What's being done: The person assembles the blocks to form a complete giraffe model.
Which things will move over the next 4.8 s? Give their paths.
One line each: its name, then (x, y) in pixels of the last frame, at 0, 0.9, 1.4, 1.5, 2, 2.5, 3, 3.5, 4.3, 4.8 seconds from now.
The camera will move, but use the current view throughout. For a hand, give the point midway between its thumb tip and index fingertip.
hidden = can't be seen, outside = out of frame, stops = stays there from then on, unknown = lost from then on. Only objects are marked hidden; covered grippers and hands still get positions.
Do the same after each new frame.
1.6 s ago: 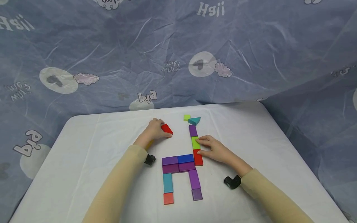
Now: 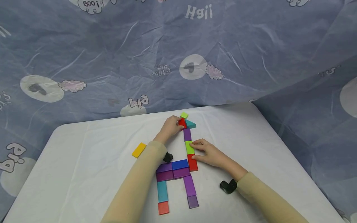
left hand: (186, 123) (189, 123) (189, 123) (187, 124) (173, 153) (164, 181) (165, 184) stops

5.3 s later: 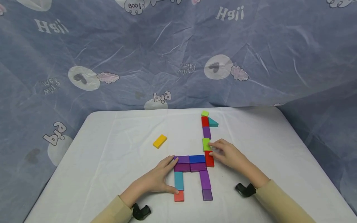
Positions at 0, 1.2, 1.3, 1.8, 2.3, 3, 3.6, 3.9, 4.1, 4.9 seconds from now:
teal triangular block: (213, 123) (213, 123) (213, 123) (213, 123) (211, 116) (212, 117) (212, 117) (213, 115) (215, 114) (216, 112)
right hand: (213, 151) (210, 146) (210, 146) (212, 130) (209, 126) (209, 128) (209, 127) (212, 121) (213, 119) (208, 117)

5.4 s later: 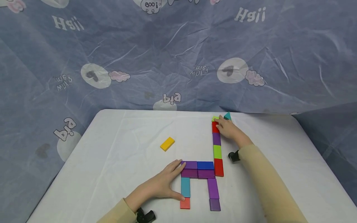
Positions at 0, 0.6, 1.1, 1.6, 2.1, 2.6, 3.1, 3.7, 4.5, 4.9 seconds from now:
teal triangular block: (228, 116) (228, 116) (228, 116) (228, 116) (228, 116) (228, 116) (227, 117) (234, 125) (235, 127) (231, 122)
right hand: (220, 122) (220, 123) (219, 124) (220, 128) (220, 129) (227, 121) (231, 116) (236, 125) (238, 126) (236, 122)

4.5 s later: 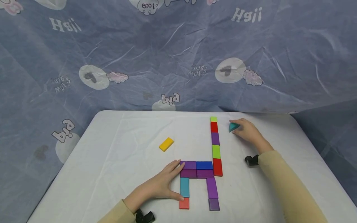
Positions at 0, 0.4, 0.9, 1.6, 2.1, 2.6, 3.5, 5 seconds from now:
teal triangular block: (234, 126) (229, 122) (225, 120) stops
yellow rectangular block: (166, 144) (166, 144) (166, 144) (166, 144) (166, 144) (166, 144) (166, 144) (170, 170)
right hand: (236, 126) (235, 121) (230, 118) (229, 118) (231, 118) (220, 139) (220, 141) unknown

